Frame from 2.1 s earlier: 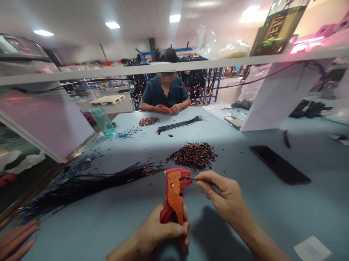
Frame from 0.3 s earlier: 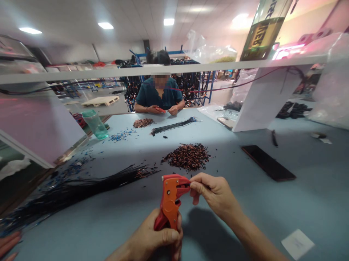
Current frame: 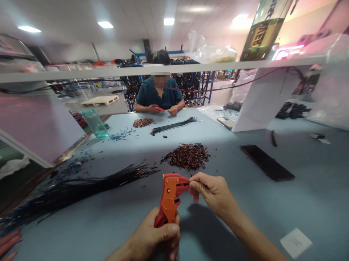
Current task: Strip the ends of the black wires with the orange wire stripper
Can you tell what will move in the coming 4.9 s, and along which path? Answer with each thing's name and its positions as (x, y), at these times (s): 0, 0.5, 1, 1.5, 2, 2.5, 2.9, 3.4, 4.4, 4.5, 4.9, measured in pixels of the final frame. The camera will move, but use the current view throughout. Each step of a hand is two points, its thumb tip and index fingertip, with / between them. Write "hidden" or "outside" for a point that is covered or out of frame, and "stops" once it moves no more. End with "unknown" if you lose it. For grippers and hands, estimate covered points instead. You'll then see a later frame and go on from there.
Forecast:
orange and red wire stripper: (170, 202) (162, 193) (163, 192) (164, 193) (163, 199) (182, 219) (181, 218) (181, 217) (177, 208) (175, 205) (149, 183)
thin black wire: (190, 184) (194, 177) (193, 176) (180, 192) (182, 191) (180, 201) (179, 203) (178, 202) (184, 191) (184, 190) (186, 186)
left hand: (181, 227)/(174, 229) (174, 207)/(169, 215) (173, 217)/(176, 209) (175, 222)/(178, 210) (172, 215)/(174, 210) (171, 218)/(174, 203) (168, 216)/(172, 200) (168, 215)/(171, 199) (171, 214)/(168, 220) (171, 213)/(169, 220) (160, 194)/(163, 196)
right hand: (190, 181)/(189, 190) (196, 175)/(198, 188) (196, 174)/(191, 176) (182, 189)/(179, 196) (182, 187)/(185, 200) (182, 206)/(184, 206) (183, 205)/(186, 206) (181, 207)/(184, 209) (172, 206)/(178, 218) (174, 201)/(175, 213) (187, 185)/(188, 192)

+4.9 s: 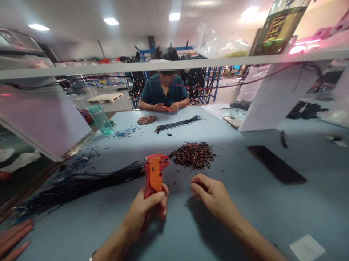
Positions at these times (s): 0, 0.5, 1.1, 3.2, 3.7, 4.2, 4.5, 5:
orange and red wire stripper: (154, 180) (153, 181) (154, 181) hidden (148, 188) (154, 185) (156, 192) (153, 182)
thin black wire: hidden hidden hidden hidden (123, 161) (114, 155) (133, 175) (217, 159)
left hand: (165, 191)/(167, 193) (158, 188)/(167, 187) (159, 189)/(166, 187) unknown
right hand: (192, 184)/(193, 190) (189, 189)/(192, 194) (137, 149)/(129, 147) (96, 188)/(96, 183) (105, 169)/(107, 167) (139, 155)/(139, 159) (142, 165)/(143, 169) (221, 135)/(221, 140)

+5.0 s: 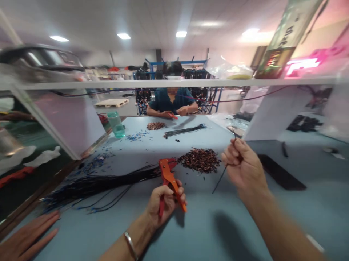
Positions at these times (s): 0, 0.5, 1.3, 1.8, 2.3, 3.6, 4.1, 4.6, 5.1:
orange and red wire stripper: (169, 180) (179, 183) (188, 194) (181, 186) (180, 186) (183, 192) (183, 193) (182, 194) (186, 190)
thin black wire: (228, 161) (231, 164) (226, 165) (217, 171) (216, 171) (228, 189) (229, 188) (228, 190) (224, 192)
left hand: (173, 194)/(180, 185) (182, 209)/(193, 193) (186, 222)/(204, 209) (182, 208)/(198, 199) (182, 209)/(196, 198) (192, 214)/(195, 197) (193, 216)/(194, 197) (191, 214)/(191, 194) (190, 216)/(199, 201)
right hand: (231, 140)/(230, 145) (234, 157)/(235, 161) (229, 160)/(228, 166) (219, 162)/(219, 165) (202, 175)/(208, 187) (210, 182)/(208, 186) (211, 180)/(209, 183) (210, 183)/(206, 185) (207, 185)/(204, 191)

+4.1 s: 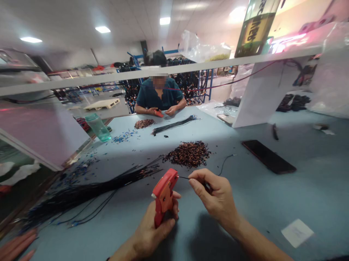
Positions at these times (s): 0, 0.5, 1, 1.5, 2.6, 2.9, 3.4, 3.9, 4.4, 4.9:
orange and red wire stripper: (165, 196) (165, 197) (167, 193) (167, 195) (179, 206) (179, 206) (179, 205) (179, 204) (169, 193) (162, 190)
thin black wire: (210, 186) (208, 188) (206, 190) (203, 194) (217, 183) (217, 183) (217, 183) (217, 184) (219, 186) (220, 179)
left hand: (174, 220)/(177, 197) (173, 218)/(175, 194) (170, 222)/(182, 202) (174, 224)/(181, 201) (173, 208)/(173, 197) (172, 209)/(172, 198) (172, 209)/(173, 196) (169, 209)/(172, 207) (170, 204)/(170, 203) (163, 204)/(176, 198)
right hand: (191, 179)/(190, 183) (191, 182)/(186, 185) (188, 185)/(185, 191) (185, 188)/(183, 195) (178, 203)/(184, 205) (175, 201)/(182, 206) (174, 204)/(181, 207) (174, 209)/(182, 207) (179, 191)/(181, 197) (188, 177)/(182, 181)

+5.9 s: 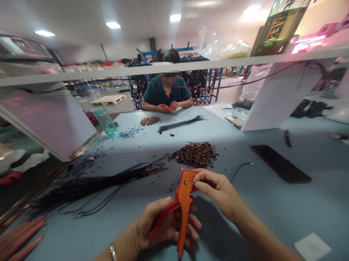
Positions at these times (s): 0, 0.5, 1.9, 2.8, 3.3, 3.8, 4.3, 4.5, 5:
orange and red wire stripper: (184, 197) (181, 195) (174, 190) (176, 192) stops
thin black wire: (232, 179) (237, 174) (239, 178) (238, 180) stops
left hand: (173, 198)/(198, 211) (179, 223)/(192, 208) (171, 218)/(186, 201) (173, 223)/(189, 205) (173, 226)/(189, 207) (180, 227)/(187, 216) (184, 223)/(179, 222) stops
right hand: (194, 182)/(194, 186) (202, 171)/(200, 175) (206, 177)/(201, 181) (203, 178)/(198, 184) (201, 179)/(199, 185) (202, 180)/(201, 187) stops

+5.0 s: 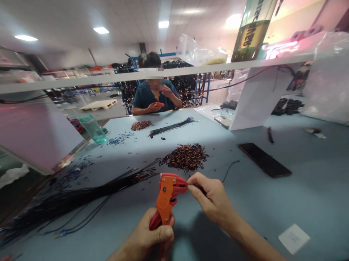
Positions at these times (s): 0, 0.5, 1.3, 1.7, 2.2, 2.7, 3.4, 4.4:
orange and red wire stripper: (165, 202) (165, 198) (157, 191) (171, 208) (175, 208) (177, 209) (176, 210) (157, 193)
thin black wire: (222, 181) (221, 182) (222, 187) (220, 191) (215, 195) (216, 194) (217, 196) (222, 191)
left hand: (174, 229)/(169, 230) (173, 222)/(168, 226) (167, 214)/(172, 204) (167, 215)/(169, 202) (165, 212)/(168, 199) (164, 212)/(169, 197) (163, 214)/(169, 205) (169, 217)/(170, 211)
right hand: (191, 184)/(190, 193) (189, 183)/(189, 191) (187, 182)/(187, 189) (181, 192)/(181, 197) (171, 205)/(180, 206) (181, 205)/(185, 208) (175, 209)/(183, 213) (183, 188)/(184, 192)

